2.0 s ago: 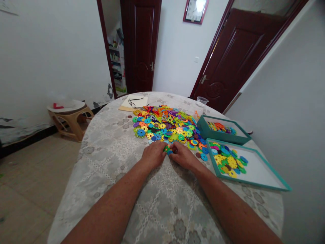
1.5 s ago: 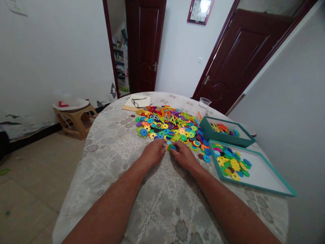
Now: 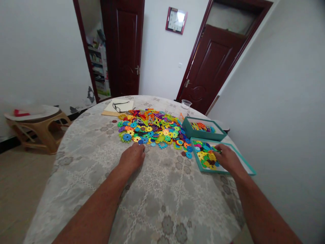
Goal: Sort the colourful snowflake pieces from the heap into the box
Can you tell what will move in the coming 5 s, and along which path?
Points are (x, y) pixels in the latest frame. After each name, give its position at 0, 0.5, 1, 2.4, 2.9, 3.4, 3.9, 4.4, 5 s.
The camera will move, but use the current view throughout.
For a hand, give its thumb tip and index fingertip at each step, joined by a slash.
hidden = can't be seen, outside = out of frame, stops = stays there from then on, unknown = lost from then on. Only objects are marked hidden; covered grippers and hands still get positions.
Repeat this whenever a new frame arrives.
bunch of purple and lime plastic pieces: hidden hidden hidden hidden (158, 157) (159, 158) (160, 157) (159, 158) (144, 144)
left hand: (143, 154)/(143, 152) (144, 154)/(144, 152) (144, 154)/(144, 152) (152, 156)/(148, 157) (152, 156)/(150, 153) (157, 164)/(159, 153) (157, 162)/(158, 154) (156, 163)/(156, 157) (144, 148)/(145, 140)
right hand: (214, 151)/(213, 149) (177, 141)/(180, 135) (173, 142)/(177, 138) (155, 152)/(151, 149) (176, 151)/(179, 145) (179, 149)/(177, 146) unknown

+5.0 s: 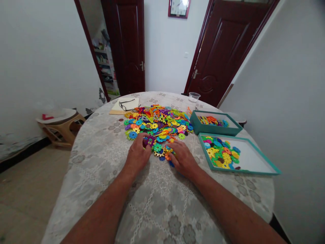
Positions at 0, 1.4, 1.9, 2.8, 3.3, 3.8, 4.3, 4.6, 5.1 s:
bunch of purple and lime plastic pieces: (148, 142) (146, 143) (149, 147) (158, 162) (162, 162) (161, 159) (148, 147) stops
left hand: (148, 146)/(149, 137) (147, 143)/(150, 139) (152, 143)/(152, 141) (161, 152)/(161, 141) (163, 154)/(163, 145) (167, 156)/(166, 145) (147, 142)/(147, 137) (145, 145)/(144, 136) (146, 145)/(144, 136)
right hand: (171, 154)/(167, 146) (164, 151)/(160, 146) (166, 152)/(164, 151) (159, 154)/(156, 149) (161, 149)/(160, 151) (162, 150)/(158, 147) (176, 145)/(174, 143) (167, 155)/(166, 152) (182, 142)/(177, 139)

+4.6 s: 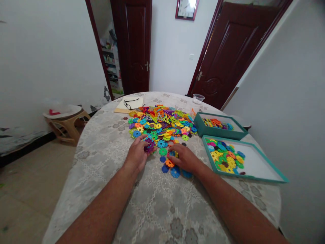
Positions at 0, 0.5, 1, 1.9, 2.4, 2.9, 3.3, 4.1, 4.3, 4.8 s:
bunch of purple and lime plastic pieces: (150, 146) (150, 147) (151, 147) (158, 150) (165, 154) (169, 158) (201, 129) hidden hidden hidden
left hand: (149, 144)/(148, 135) (150, 144)/(148, 135) (151, 145)/(149, 136) (158, 150)/(158, 140) (167, 157)/(168, 145) (170, 157)/(169, 140) (159, 142)/(156, 135) (150, 140)/(149, 135) (146, 141)/(147, 136) (156, 154)/(157, 150)
right hand: (170, 156)/(169, 153) (186, 143)/(181, 141) (188, 144)/(187, 146) (182, 147)/(182, 147) (169, 150)/(168, 149) (169, 159)/(168, 159) (201, 130)/(201, 129) unknown

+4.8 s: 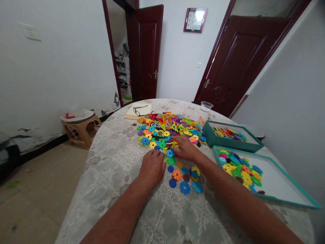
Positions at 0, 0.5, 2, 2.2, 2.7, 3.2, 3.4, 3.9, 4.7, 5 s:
brown plastic piece: hidden hidden (198, 156) (198, 157) (199, 170) (195, 160) (194, 152) (183, 159) hidden hidden
red plastic piece: hidden hidden (180, 168) (181, 169) (177, 162) (173, 155) (174, 156) (174, 159) hidden hidden
left hand: (165, 163)/(166, 158) (166, 165)/(166, 160) (180, 175)/(182, 169) (179, 174)/(183, 166) (176, 162)/(176, 161) (171, 156)/(174, 158) (174, 158)/(177, 157) (178, 162)/(180, 156) (174, 158)/(175, 156) (171, 159)/(172, 156)
right hand: (174, 147)/(171, 138) (178, 159)/(173, 156) (199, 152)/(196, 156) (198, 155)/(197, 158) (198, 169)/(198, 170) (198, 164)/(196, 164) (195, 153)/(192, 150) (182, 161)/(178, 154) (225, 140)/(223, 135) (205, 170)/(202, 169)

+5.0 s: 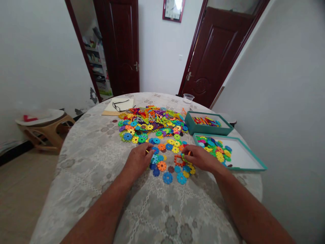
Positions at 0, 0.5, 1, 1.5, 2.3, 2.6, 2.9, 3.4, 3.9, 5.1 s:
orange square frame piece: (179, 161) (177, 161) (173, 157) (175, 153) (168, 164) (198, 122) hidden hidden hidden hidden
lime square piece: hidden (143, 164) (143, 165) (144, 164) (168, 163) (197, 122) hidden hidden hidden hidden
red snowflake piece: (186, 146) (186, 146) (186, 146) (186, 146) (186, 146) (186, 146) (186, 146) (186, 146) (186, 146) (168, 159)
left hand: (153, 150)/(155, 148) (147, 147)/(148, 145) (141, 163)/(143, 154) (140, 170)/(139, 166) (164, 172)/(165, 159) (158, 165)/(158, 155) (160, 175)/(160, 158) (160, 182)/(161, 155) (163, 173)/(160, 156) (155, 163)/(153, 158)
right hand: (186, 156)/(183, 156) (179, 166)/(177, 159) (175, 160)/(174, 159) (179, 148)/(177, 150) (171, 157)/(170, 154) (201, 124)/(201, 120) (196, 139)/(194, 132) (174, 169)/(176, 153) (167, 146)/(163, 141) (168, 165)/(165, 152)

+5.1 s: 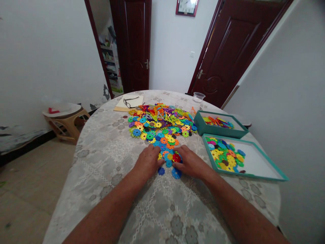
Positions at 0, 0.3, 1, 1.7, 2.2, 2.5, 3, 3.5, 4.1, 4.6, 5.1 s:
red snowflake piece: (176, 158) (175, 158) hidden hidden hidden (236, 163) stops
yellow snowflake piece: hidden (194, 155) (194, 155) (194, 155) (194, 155) (193, 154) (193, 156) (177, 171) (178, 159) (177, 161) (176, 161)
bunch of blue and yellow snowflake pieces: hidden hidden hidden (173, 166) (171, 166) (171, 166) (171, 165) (170, 165) (171, 159) stops
left hand: (162, 160)/(161, 155) (166, 161)/(166, 157) (171, 163)/(179, 156) (170, 176)/(175, 158) (161, 179)/(168, 158) (158, 176)/(165, 161) (162, 168)/(165, 160) (161, 169)/(165, 161) (167, 167)/(168, 160) (166, 167)/(166, 162) (166, 167)/(166, 163)
right hand: (175, 164)/(172, 151) (172, 168)/(168, 152) (173, 163)/(170, 156) (189, 153)/(183, 149) (215, 140)/(211, 134) (194, 156)/(191, 150) (194, 159)/(193, 155) (178, 177)/(176, 166) (175, 165)/(173, 155) (175, 166)/(172, 158) (175, 166)/(173, 159)

